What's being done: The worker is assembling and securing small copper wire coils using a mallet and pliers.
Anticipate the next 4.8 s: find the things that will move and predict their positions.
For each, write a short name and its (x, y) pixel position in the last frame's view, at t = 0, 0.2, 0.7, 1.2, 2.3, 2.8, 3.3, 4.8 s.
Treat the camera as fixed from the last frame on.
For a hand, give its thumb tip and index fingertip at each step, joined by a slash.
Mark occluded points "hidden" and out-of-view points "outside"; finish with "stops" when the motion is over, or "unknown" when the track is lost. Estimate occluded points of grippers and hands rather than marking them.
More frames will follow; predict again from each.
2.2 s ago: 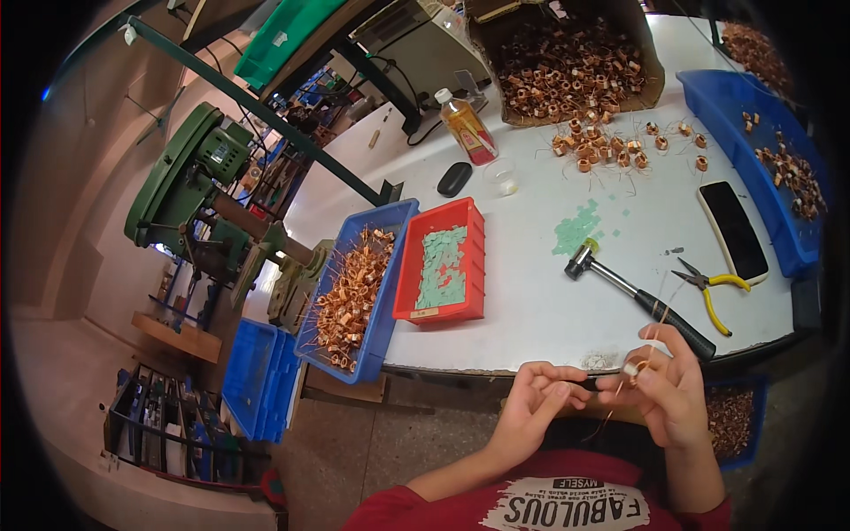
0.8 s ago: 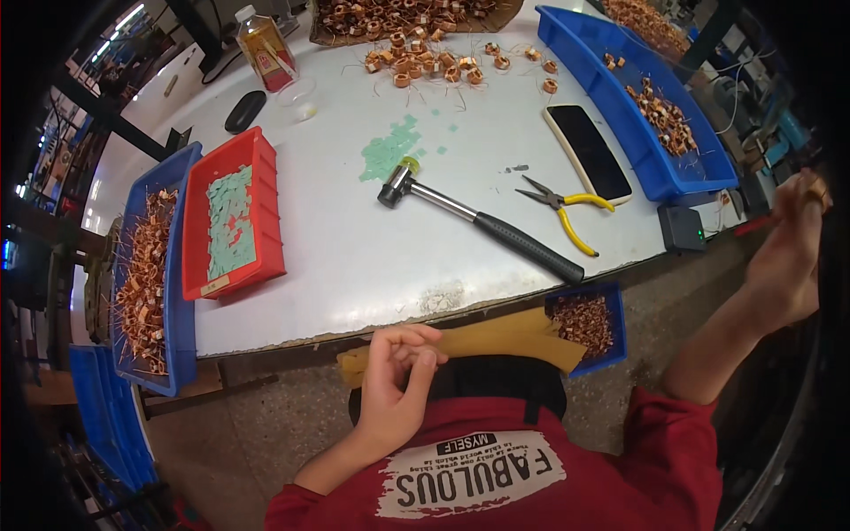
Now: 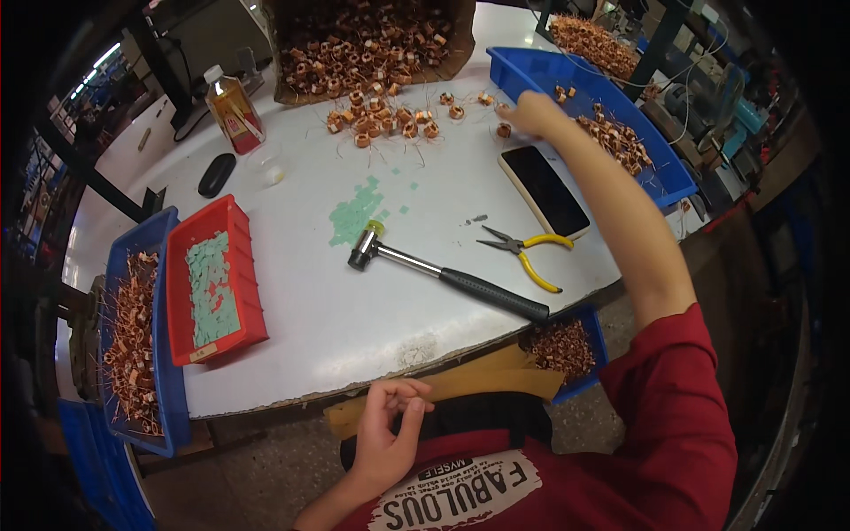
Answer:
copper wire coil: (503, 130) (499, 150) (475, 257) (442, 395) (441, 426) (385, 383) (412, 410) (416, 403)
left hand: (421, 403)/(415, 393) (418, 409)/(413, 400) (426, 382)/(416, 362) (426, 393)/(432, 367) (426, 430)/(437, 395) (374, 396)/(367, 364) (397, 419)/(382, 388) (426, 405)/(393, 383)
right hand: (504, 116)/(523, 120) (494, 129)/(511, 133) (489, 272)/(480, 235) (462, 364)/(459, 316) (412, 339)/(421, 345) (429, 463)/(442, 425) (483, 402)/(485, 391) (428, 371)/(422, 390)

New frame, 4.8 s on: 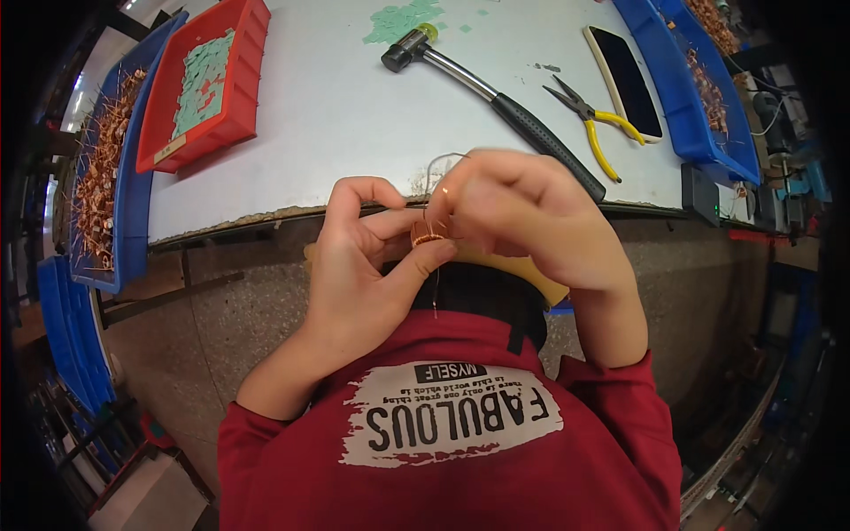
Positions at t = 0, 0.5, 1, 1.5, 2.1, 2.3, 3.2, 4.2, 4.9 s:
copper wire coil: (430, 236) (457, 252) (384, 201) (398, 221) (314, 155) (376, 195) (393, 196) (426, 265) (367, 229)
left hand: (437, 249)/(402, 206) (461, 265)/(425, 243) (401, 210)/(340, 210) (397, 223)/(352, 224) (305, 157)/(267, 186) (369, 191)/(328, 209) (394, 197)/(358, 186) (435, 277)/(443, 271) (368, 233)/(392, 236)
right hand: (466, 190)/(445, 219) (451, 185)/(440, 222) (438, 252)/(428, 253) (462, 269)/(469, 281) (506, 269)/(497, 285) (454, 239)/(450, 245) (419, 275)/(416, 264) (522, 139)/(518, 169) (471, 38)/(479, 37)

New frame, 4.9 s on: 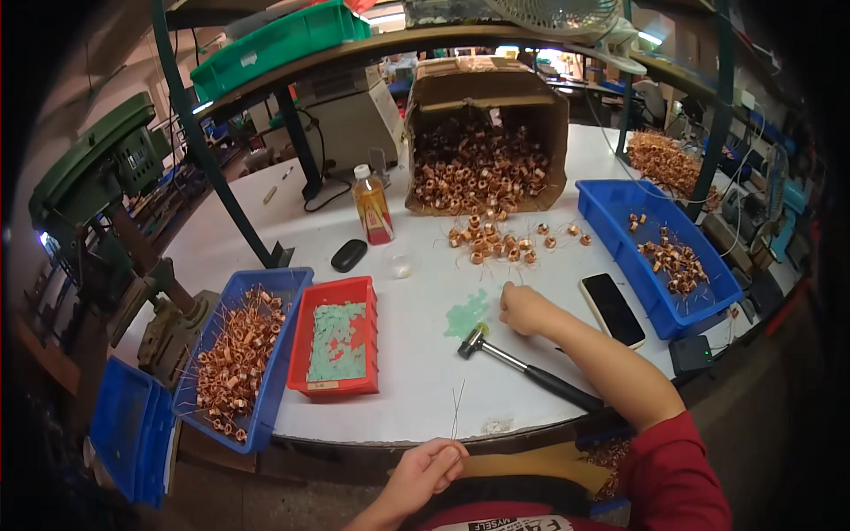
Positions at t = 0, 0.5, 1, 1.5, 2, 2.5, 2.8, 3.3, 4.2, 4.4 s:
copper wire coil: (453, 449) (473, 455) (490, 460) (497, 461) (494, 459) (493, 450) (482, 452) (465, 441) (461, 427) (461, 426)
mallet with black handle: (529, 370) (529, 370) (529, 370) (529, 370) (529, 370) (529, 370) (529, 370) (532, 357) (537, 412) (570, 390)
left hand: (454, 451)/(468, 453) (473, 460)/(489, 446) (489, 473)/(504, 458) (486, 483)/(500, 461) (488, 478)/(498, 457) (494, 463)/(505, 451) (484, 461)/(495, 453) (466, 446)/(484, 440) (461, 448)/(463, 436) (461, 443)/(464, 437)
right hand: (507, 314)/(512, 311) (520, 408)/(519, 402) (503, 475)/(498, 465) (499, 475)/(494, 465) (508, 465)/(491, 463) (568, 413)/(562, 403) (569, 401)/(563, 391) (541, 369)/(548, 352) (558, 425)/(561, 427) (563, 417)/(568, 416)

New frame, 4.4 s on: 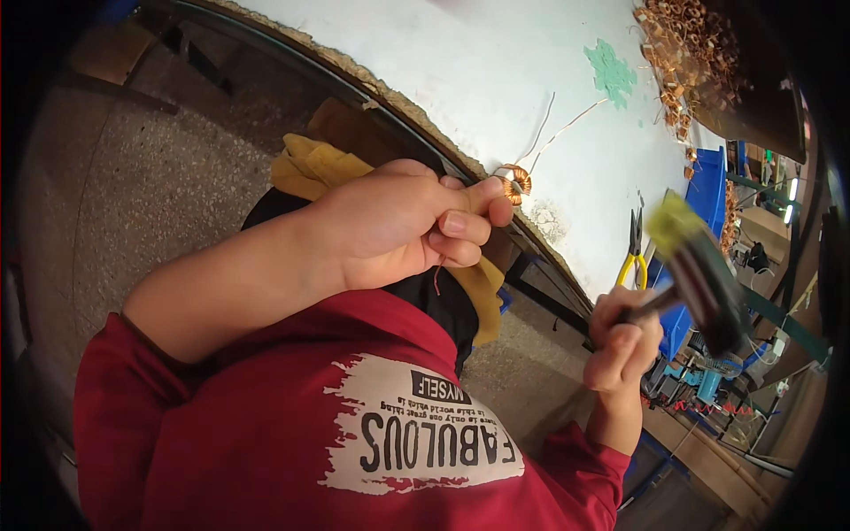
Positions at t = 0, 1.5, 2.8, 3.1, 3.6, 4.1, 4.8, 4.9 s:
copper wire coil: (511, 183) (540, 250) (536, 275) (548, 314) (599, 359) (652, 360) (728, 309) hidden
mallet with black handle: (653, 305) (630, 237) (611, 242) stops
left hand: (481, 206)/(501, 205) (516, 256)/(514, 255) (502, 276)/(495, 241) (465, 244)/(461, 212) (421, 251)/(418, 228) (417, 208)/(423, 189) (404, 225)/(385, 218) (402, 216)/(381, 208)
right hand: (606, 310)/(600, 308) (624, 253)/(622, 261) (542, 299)/(585, 242) (553, 328)/(570, 280) (586, 369)/(593, 355) (645, 363)/(657, 359) (729, 312)/(730, 313) (726, 309)/(725, 305)

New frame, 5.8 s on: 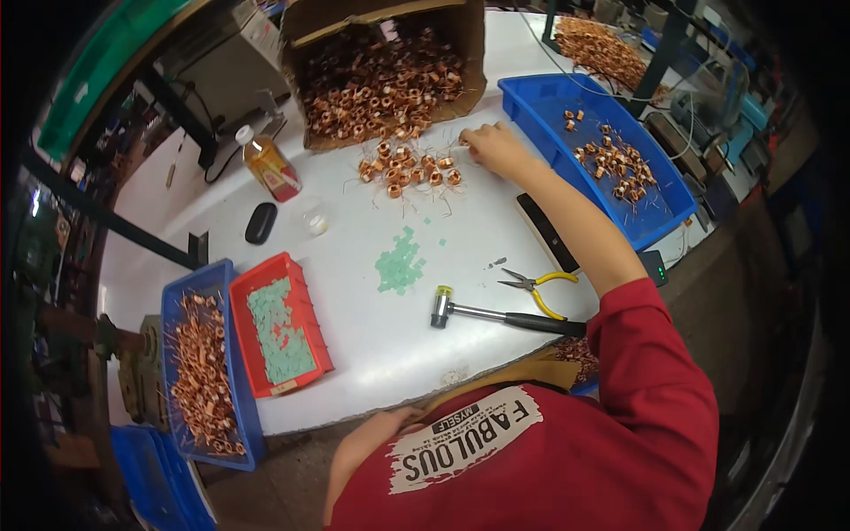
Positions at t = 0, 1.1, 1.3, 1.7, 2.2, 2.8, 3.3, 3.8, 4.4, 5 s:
copper wire coil: hidden (497, 338) (479, 355) (468, 357) (474, 366) (417, 317) (424, 342) (432, 340) (445, 352) (445, 356)
left hand: (420, 431)/(422, 416) (467, 355)/(484, 327) (468, 357)/(479, 330) (457, 356)/(473, 332) (459, 376)/(475, 349) (411, 348)/(413, 314) (412, 363)/(412, 335) (419, 352)/(417, 329) (449, 362)/(423, 353) (459, 358)/(423, 360)
right hand: (477, 149)/(472, 138) (498, 293)/(486, 273) (493, 321)/(484, 308) (517, 335)/(507, 322) (473, 329)/(473, 325) (480, 348)/(484, 310) (467, 372)/(473, 352) (462, 372)/(457, 383) (466, 326)/(459, 345) (449, 308)/(451, 319)

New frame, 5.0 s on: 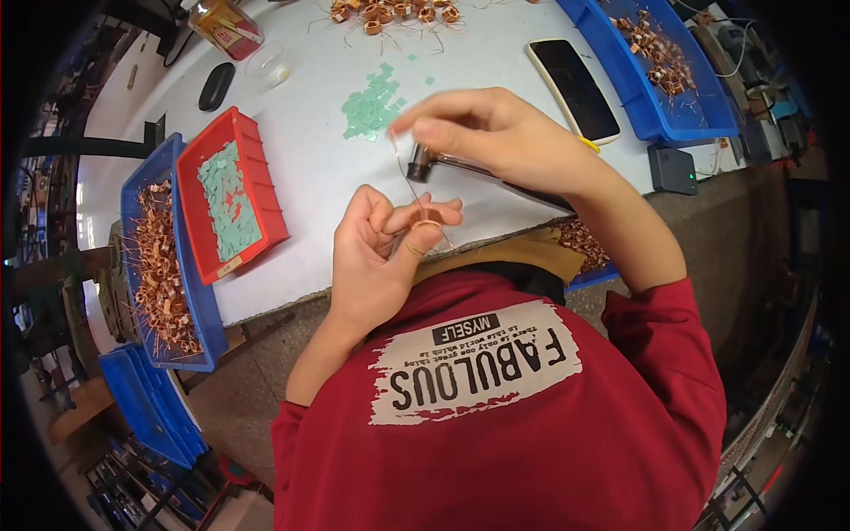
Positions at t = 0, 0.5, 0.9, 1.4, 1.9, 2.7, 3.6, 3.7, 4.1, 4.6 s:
copper wire coil: (426, 223) (385, 198) (368, 202) (362, 178) (416, 179) hidden hidden hidden hidden (376, 230)
left hand: (437, 224)/(386, 223) (379, 196)/(349, 211) (353, 194)/(367, 203) (353, 179)/(337, 209) (442, 202)/(417, 173) (439, 225)/(443, 227) (347, 224)/(369, 218) (345, 226)/(365, 219) (345, 231)/(364, 224) (365, 231)/(382, 223)
right hand: (424, 148)/(427, 166) (448, 239)/(443, 228) (434, 243)/(433, 243) (416, 241)/(419, 240) (488, 159)/(469, 167) (519, 87)/(516, 89) (433, 84)/(436, 75) (436, 84)/(436, 74) (429, 109)/(429, 96) (422, 107)/(419, 99)

